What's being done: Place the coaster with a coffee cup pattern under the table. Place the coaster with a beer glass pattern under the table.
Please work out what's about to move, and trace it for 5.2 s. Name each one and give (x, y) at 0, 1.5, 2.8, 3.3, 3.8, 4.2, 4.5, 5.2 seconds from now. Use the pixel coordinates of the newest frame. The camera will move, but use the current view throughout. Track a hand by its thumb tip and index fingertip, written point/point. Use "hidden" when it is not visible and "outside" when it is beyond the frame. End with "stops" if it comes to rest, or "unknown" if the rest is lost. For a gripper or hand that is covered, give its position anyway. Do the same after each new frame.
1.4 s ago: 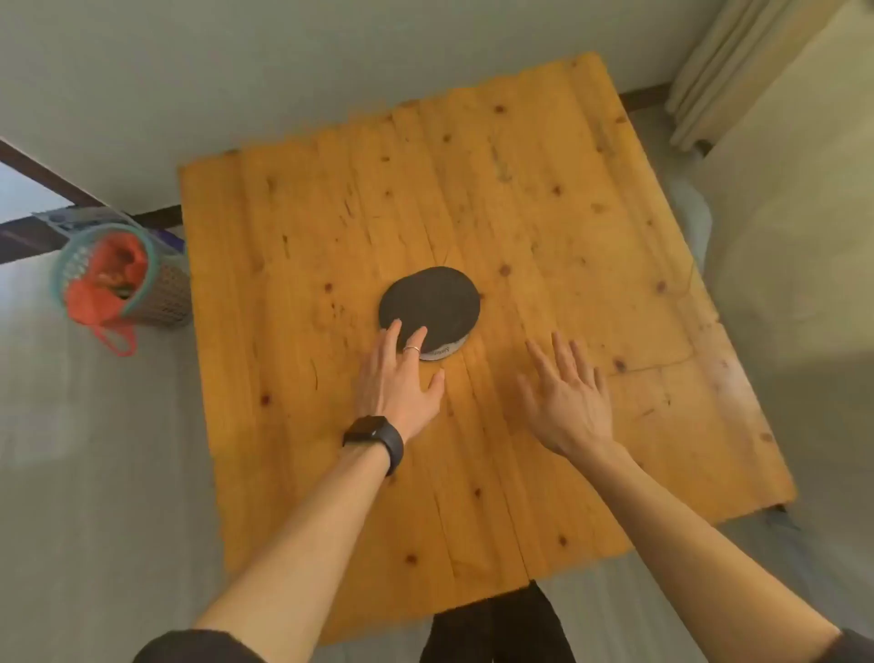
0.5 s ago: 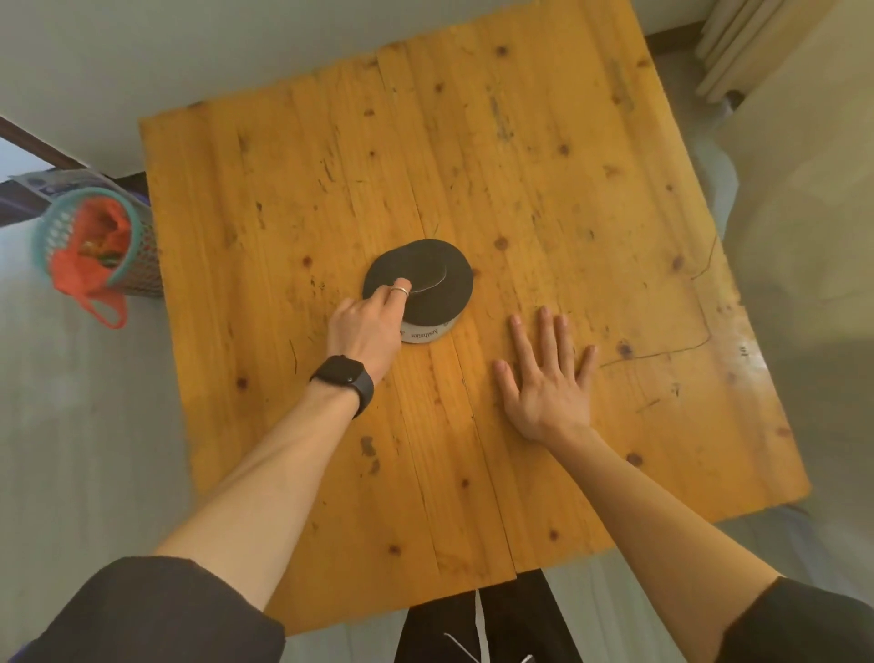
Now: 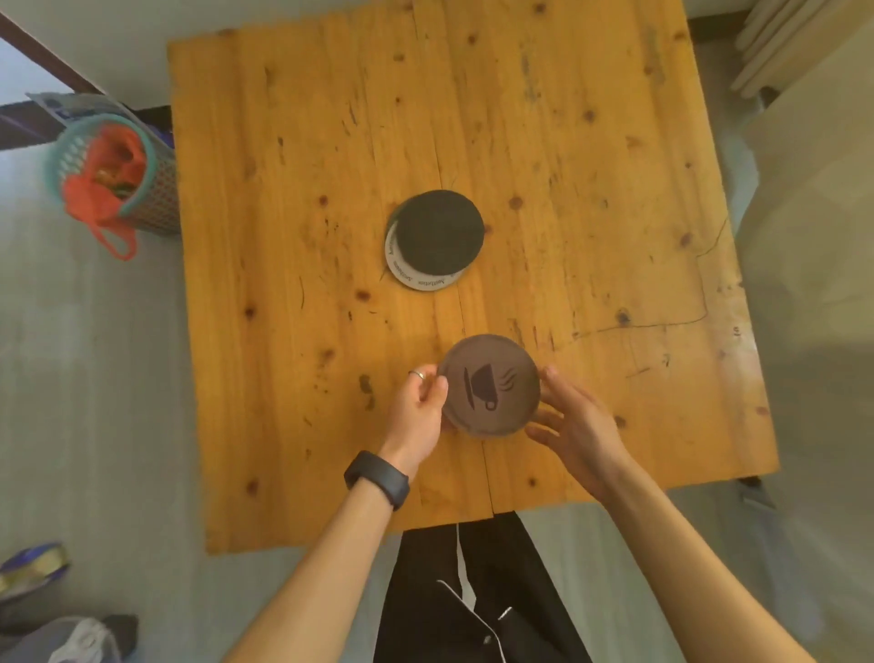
brown coffee cup coaster: (489, 385) (486, 456) stops
beige beer mug coaster: (440, 232) (440, 232) (444, 229) (678, 335) outside outside outside outside
left hand: (442, 377)/(444, 367) (453, 439)/(443, 432) (451, 246)/(449, 237) (637, 318)/(624, 280) outside outside outside (850, 224)/(827, 224)
right hand: (544, 366)/(525, 367) (512, 441)/(525, 428) (505, 329)/(520, 284) (758, 395)/(706, 396) outside outside outside outside

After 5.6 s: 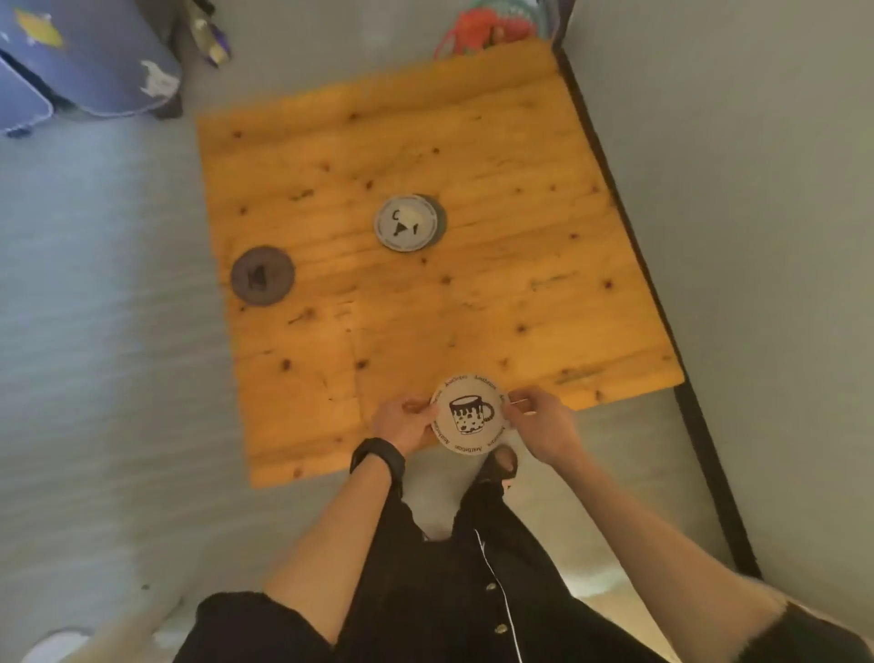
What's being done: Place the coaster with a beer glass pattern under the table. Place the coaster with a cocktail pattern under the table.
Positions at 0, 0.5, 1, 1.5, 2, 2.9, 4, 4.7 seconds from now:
beige beer mug coaster: (470, 414) (468, 396) stops
light grey coaster with cocktail-like pattern: (406, 223) (406, 223) (406, 223) (406, 223) (406, 223) (404, 226) (654, 362) (846, 352)
left hand: (442, 410)/(432, 410) (440, 397)/(430, 389) (438, 391)/(433, 387) (440, 391)/(434, 389) (439, 388)/(443, 382) (402, 228)/(373, 238) (666, 318)/(664, 315) (831, 344)/(812, 331)
right hand: (504, 402)/(508, 401) (499, 385)/(501, 379) (501, 383)/(504, 381) (501, 386)/(505, 383) (500, 381)/(490, 372) (457, 280)/(479, 246) (698, 344)/(686, 347) outside

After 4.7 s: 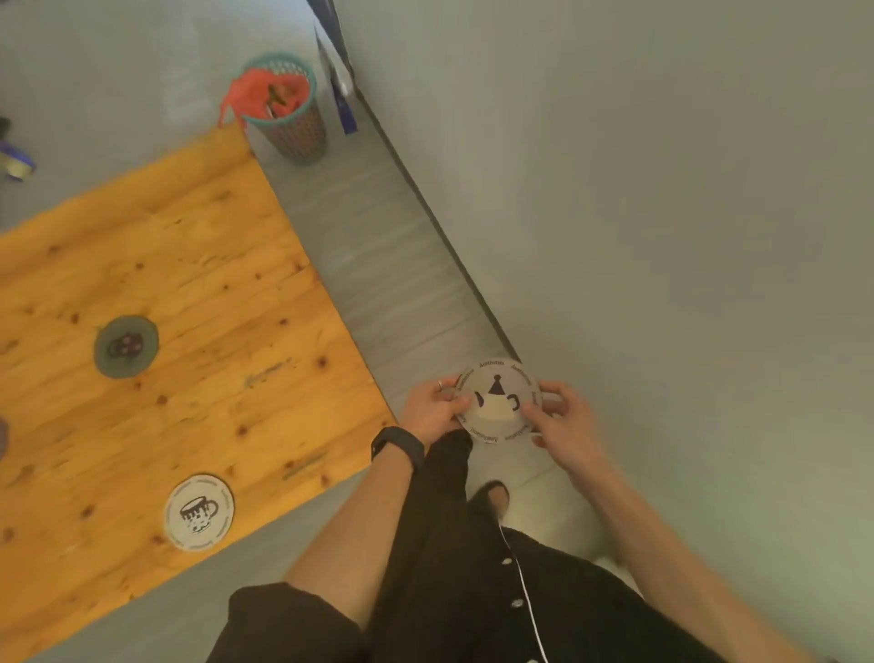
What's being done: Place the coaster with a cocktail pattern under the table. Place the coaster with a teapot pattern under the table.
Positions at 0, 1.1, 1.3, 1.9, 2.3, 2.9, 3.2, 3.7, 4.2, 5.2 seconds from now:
light grey coaster with cocktail-like pattern: (497, 401) (254, 277) (246, 272) (269, 286) stops
green teapot coaster: (127, 346) (127, 346) (127, 346) (127, 346) (127, 346) (127, 346) (127, 346) (114, 338) (117, 271) (43, 66)
left hand: (469, 401)/(466, 386) (253, 304)/(258, 313) (245, 295)/(255, 305) (265, 307)/(270, 315) (266, 308)/(277, 316) (270, 303)/(257, 315) (188, 323)/(189, 341) (135, 340)/(111, 368) (128, 288)/(107, 303) (68, 92)/(79, 108)
right hand: (523, 399)/(530, 386) (248, 257)/(239, 255) (232, 255)/(232, 258) (259, 268)/(262, 267) (255, 267)/(258, 265) (252, 265)/(246, 267) (195, 269)/(184, 271) (172, 268)/(137, 262) (112, 228)/(147, 241) (32, 48)/(14, 44)

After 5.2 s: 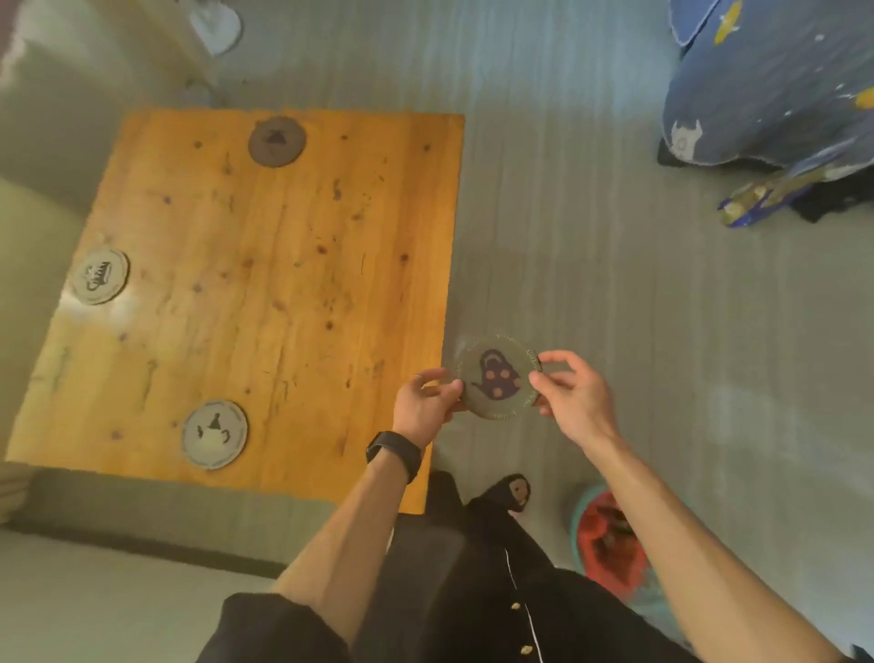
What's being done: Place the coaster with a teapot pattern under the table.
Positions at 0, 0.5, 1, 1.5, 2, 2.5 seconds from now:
green teapot coaster: (498, 376) (417, 290) (395, 276) stops
left hand: (458, 383)/(451, 379) (396, 313)/(398, 324) (386, 304)/(389, 312) stops
right hand: (532, 376)/(536, 363) (435, 267)/(442, 260) (400, 247)/(408, 251) (398, 258)/(404, 261) (403, 256)/(409, 257) (402, 255)/(409, 255)

